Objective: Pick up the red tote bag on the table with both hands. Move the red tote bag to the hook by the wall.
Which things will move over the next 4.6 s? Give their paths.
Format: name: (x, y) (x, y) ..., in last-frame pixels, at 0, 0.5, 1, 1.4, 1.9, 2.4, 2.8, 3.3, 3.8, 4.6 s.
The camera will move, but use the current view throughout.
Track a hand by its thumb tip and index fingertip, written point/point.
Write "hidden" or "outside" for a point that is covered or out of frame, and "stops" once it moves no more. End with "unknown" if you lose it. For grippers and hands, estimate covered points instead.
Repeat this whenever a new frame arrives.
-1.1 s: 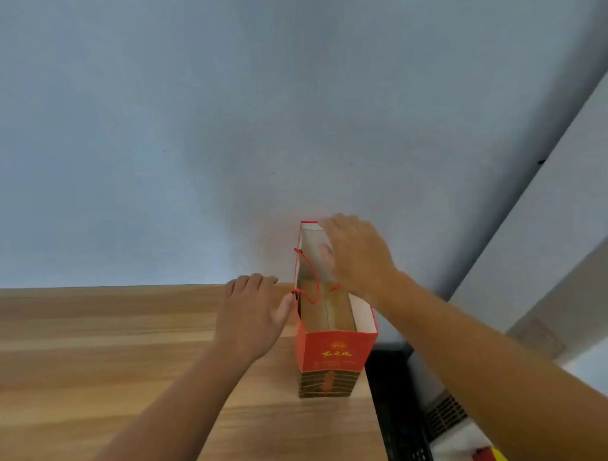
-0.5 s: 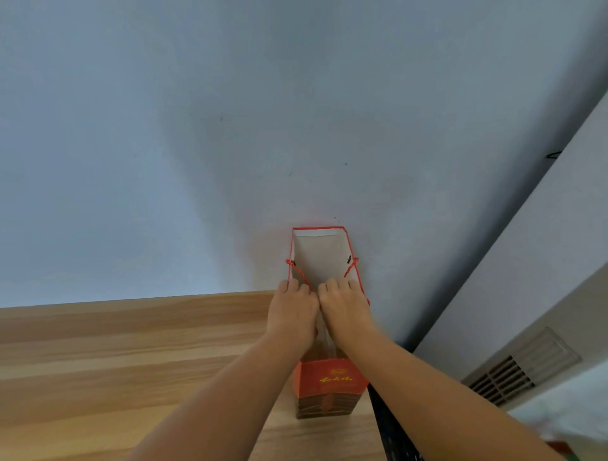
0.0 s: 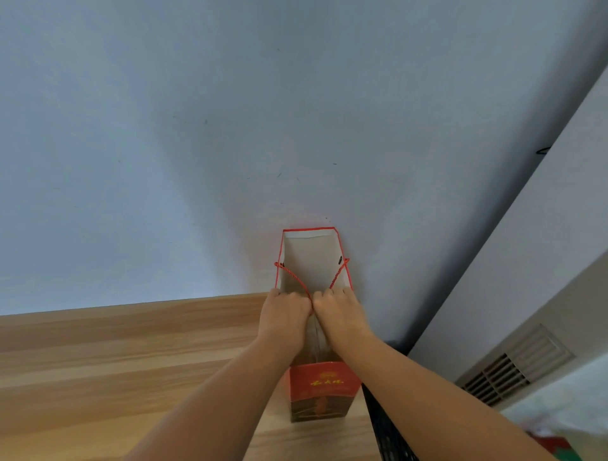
red paper tote bag: (319, 340) (321, 342) (283, 357) (263, 359) outside hidden hidden hidden hidden hidden
left hand: (292, 313)/(300, 314) (311, 253)/(315, 245) (292, 232)/(296, 213) (252, 238)/(262, 233) (16, 343)/(35, 324) unknown
right hand: (332, 311)/(324, 303) (320, 252)/(313, 234) (299, 228)/(277, 219) (272, 236)/(263, 225) (51, 310)/(71, 310) unknown

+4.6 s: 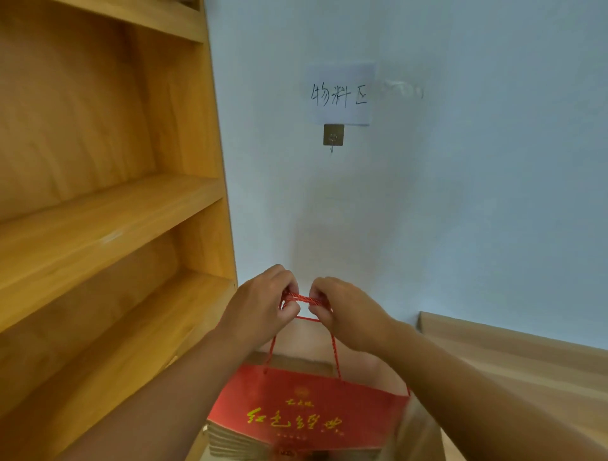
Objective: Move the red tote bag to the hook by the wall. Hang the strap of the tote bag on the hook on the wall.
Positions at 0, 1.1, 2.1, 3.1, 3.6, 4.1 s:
red paper tote bag: (306, 409) (302, 276) (316, 207) (322, 196) (322, 207) (315, 210)
left hand: (292, 301)/(293, 296) (298, 218)/(296, 215) (314, 166)/(312, 163) (327, 149)/(325, 146) (326, 164)/(325, 162) (321, 165)/(317, 165)
right hand: (311, 303)/(315, 304) (310, 218)/(314, 220) (321, 164)/(323, 166) (338, 151)/(338, 148) (331, 161)/(335, 165) (335, 156)/(338, 160)

